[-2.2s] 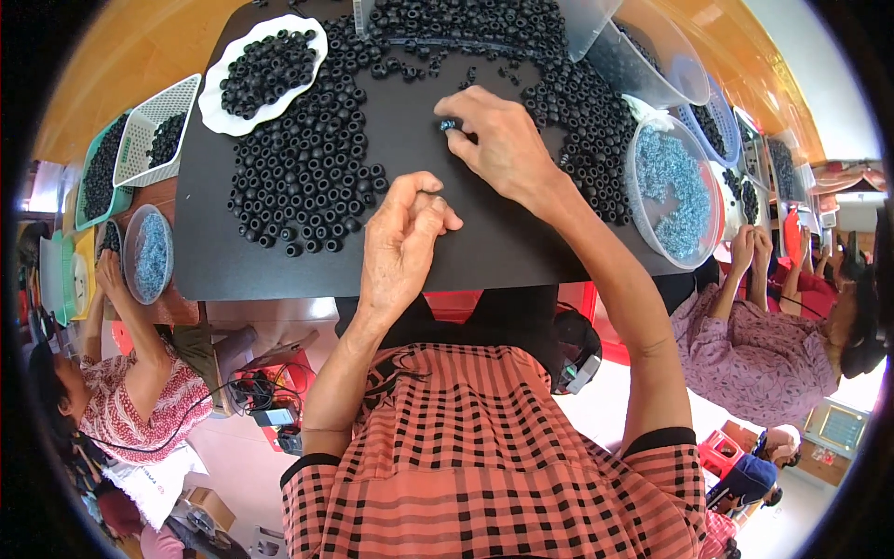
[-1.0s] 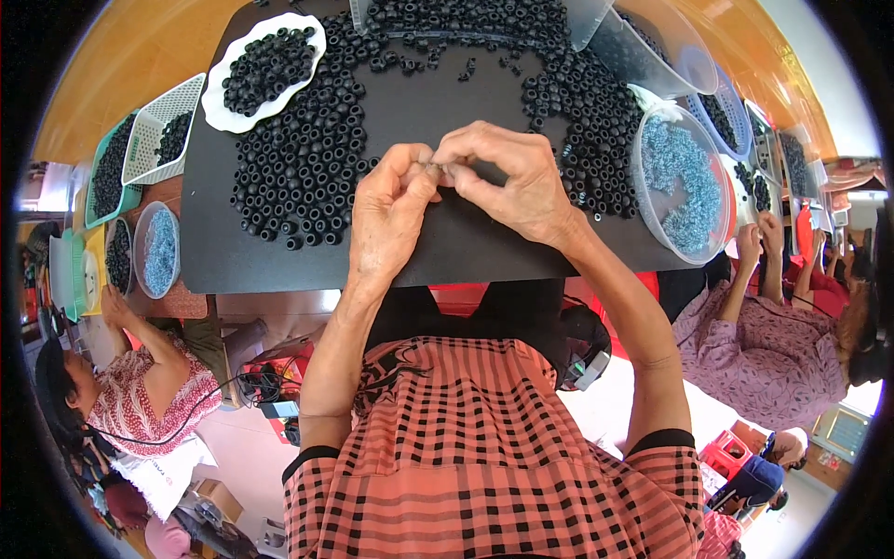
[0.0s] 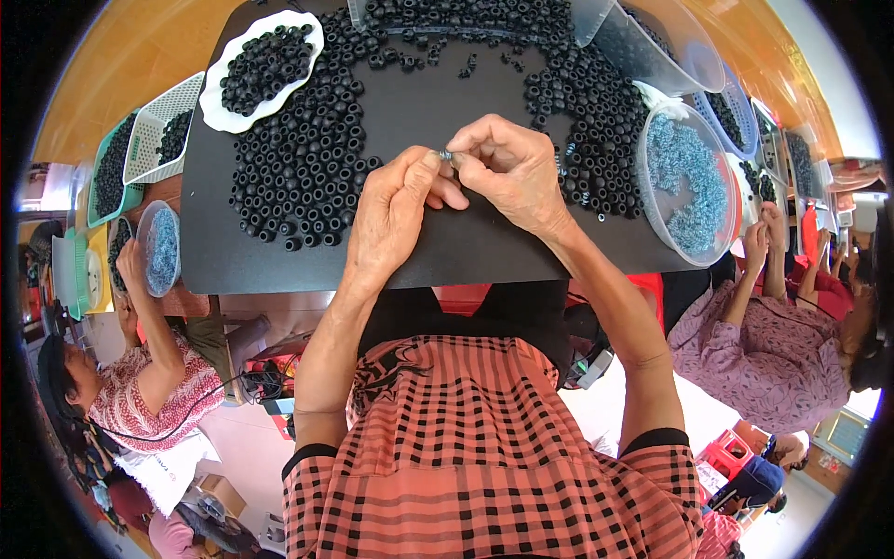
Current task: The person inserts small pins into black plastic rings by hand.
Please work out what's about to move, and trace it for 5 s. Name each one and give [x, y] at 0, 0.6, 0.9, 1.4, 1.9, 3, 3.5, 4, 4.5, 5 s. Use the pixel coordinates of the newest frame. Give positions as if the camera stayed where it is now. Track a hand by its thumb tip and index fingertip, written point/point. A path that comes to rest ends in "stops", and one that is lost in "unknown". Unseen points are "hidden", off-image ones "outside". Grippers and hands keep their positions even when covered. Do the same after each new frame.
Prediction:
left hand: [438, 163]/[450, 172] [442, 163]/[444, 169] [428, 154]/[449, 176] [437, 159]/[446, 173] [436, 171]/[439, 160] [438, 153]/[441, 184] [443, 161]/[443, 158] [442, 170]/[443, 157] [442, 149]/[452, 169] [450, 160]/[454, 153]

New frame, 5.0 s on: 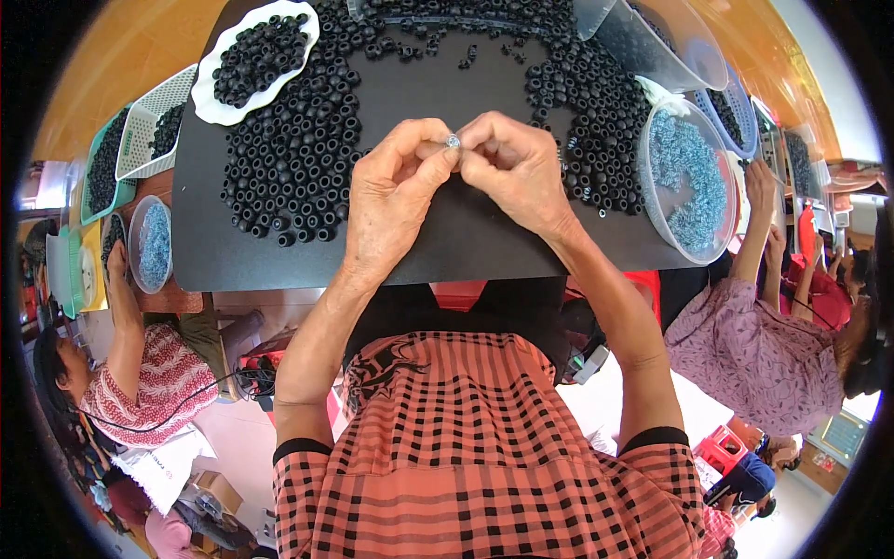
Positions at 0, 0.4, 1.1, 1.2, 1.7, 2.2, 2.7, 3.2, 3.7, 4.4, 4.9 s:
small blue coiled pin cluster: [453, 141] [441, 144] [450, 149] [447, 151] [453, 146] [450, 156] [442, 147] [436, 155] [435, 154] [445, 154] [449, 143]
left hand: [449, 153]/[454, 145] [438, 158]/[436, 140] [439, 161]/[443, 140] [442, 162]/[443, 148] [442, 148]/[443, 147] [437, 145]/[447, 158] [439, 159]/[440, 146] [430, 165]/[431, 148] [427, 166]/[429, 149] [435, 152]/[451, 166] [442, 158]/[440, 136]
right hand: [462, 153]/[462, 152] [467, 146]/[459, 128] [460, 153]/[460, 145] [459, 154]/[458, 146] [465, 151]/[461, 142] [460, 156]/[464, 149] [461, 151]/[456, 138] [452, 156]/[446, 144] [448, 157]/[445, 147] [458, 155]/[455, 146] [461, 142]/[461, 136]

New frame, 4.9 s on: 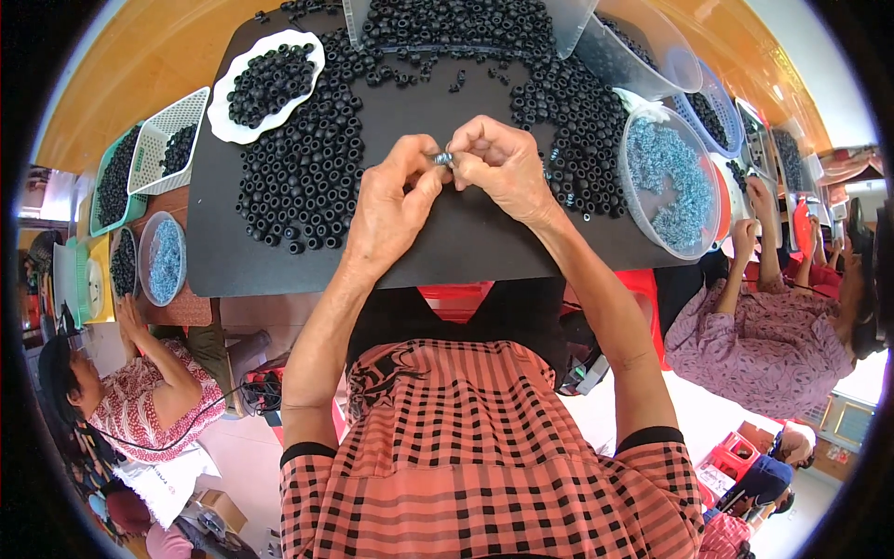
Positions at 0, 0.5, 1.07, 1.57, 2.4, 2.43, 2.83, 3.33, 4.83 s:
small blue coiled pin cluster: [443, 159] [447, 157] [455, 143] [453, 147] [453, 155] stops
left hand: [437, 173]/[434, 153] [440, 167]/[441, 149] [429, 154]/[449, 167] [442, 158]/[447, 136] [443, 156]/[446, 162] [442, 156]/[446, 163] [440, 166]/[440, 156] [441, 165]/[437, 157] [440, 156]/[443, 162]
right hand: [454, 158]/[453, 153] [457, 160]/[455, 156] [468, 146]/[464, 139] [463, 147]/[460, 143] [459, 156]/[454, 151] [458, 157]/[454, 152] [457, 157]/[453, 154] [454, 159]/[454, 156] [457, 169]/[454, 160]

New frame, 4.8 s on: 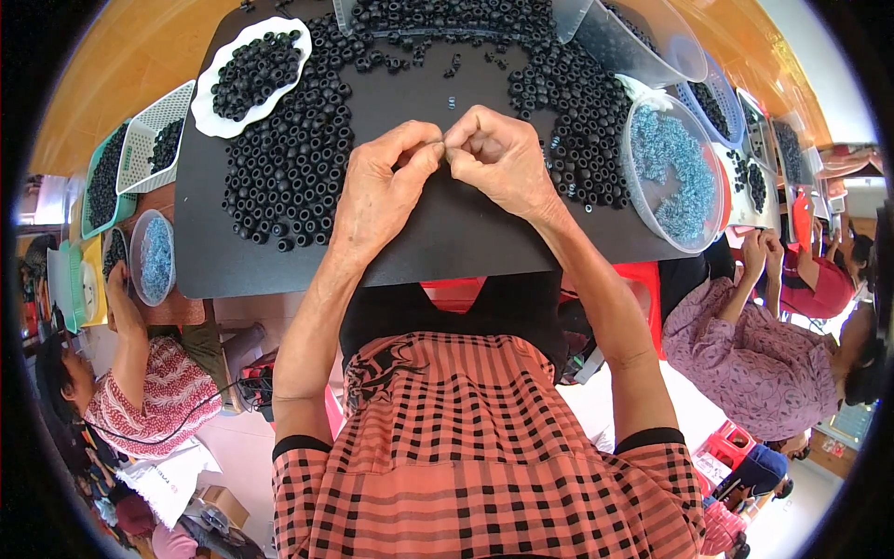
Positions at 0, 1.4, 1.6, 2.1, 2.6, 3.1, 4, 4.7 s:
left hand: [434, 146]/[437, 152] [427, 153]/[433, 151] [424, 150]/[432, 156] [431, 158]/[436, 141] [430, 164]/[435, 144] [430, 157]/[436, 157] [424, 150]/[438, 170] [434, 166]/[435, 149]

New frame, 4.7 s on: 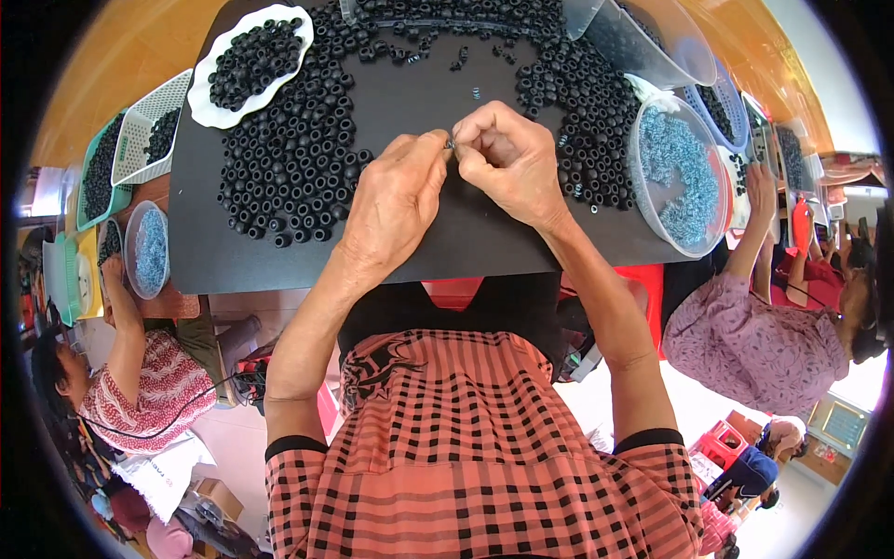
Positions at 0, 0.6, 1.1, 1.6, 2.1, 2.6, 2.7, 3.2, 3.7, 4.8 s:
left hand: [440, 160]/[442, 143] [420, 133]/[439, 158] [446, 163]/[444, 153] [429, 145]/[452, 170] [437, 154]/[441, 145] [423, 140]/[443, 173] [429, 140]/[445, 154] [436, 157]/[442, 145] [443, 157]/[441, 150] [435, 160]/[438, 145]

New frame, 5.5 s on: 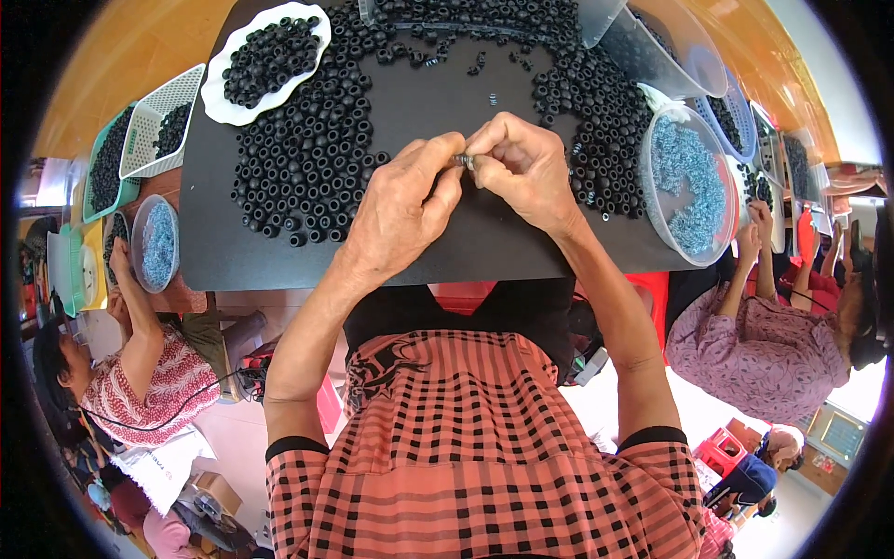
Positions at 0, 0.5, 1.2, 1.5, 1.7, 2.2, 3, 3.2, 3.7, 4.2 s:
left hand: [452, 172]/[459, 145] [447, 156]/[451, 164] [409, 157]/[411, 130] [447, 225]/[451, 218] [442, 226]/[448, 216] [447, 229]/[451, 224] [451, 232]/[457, 227] [446, 223]/[455, 220] [440, 208]/[449, 213] [433, 207]/[445, 213]
right hand: [473, 162]/[472, 157] [478, 153]/[480, 150] [459, 167]/[453, 155] [447, 191]/[440, 176] [438, 180]/[416, 152] [445, 153]/[439, 144] [441, 157]/[438, 151] [442, 156]/[441, 148] [565, 129]/[559, 116] [587, 90]/[575, 86]

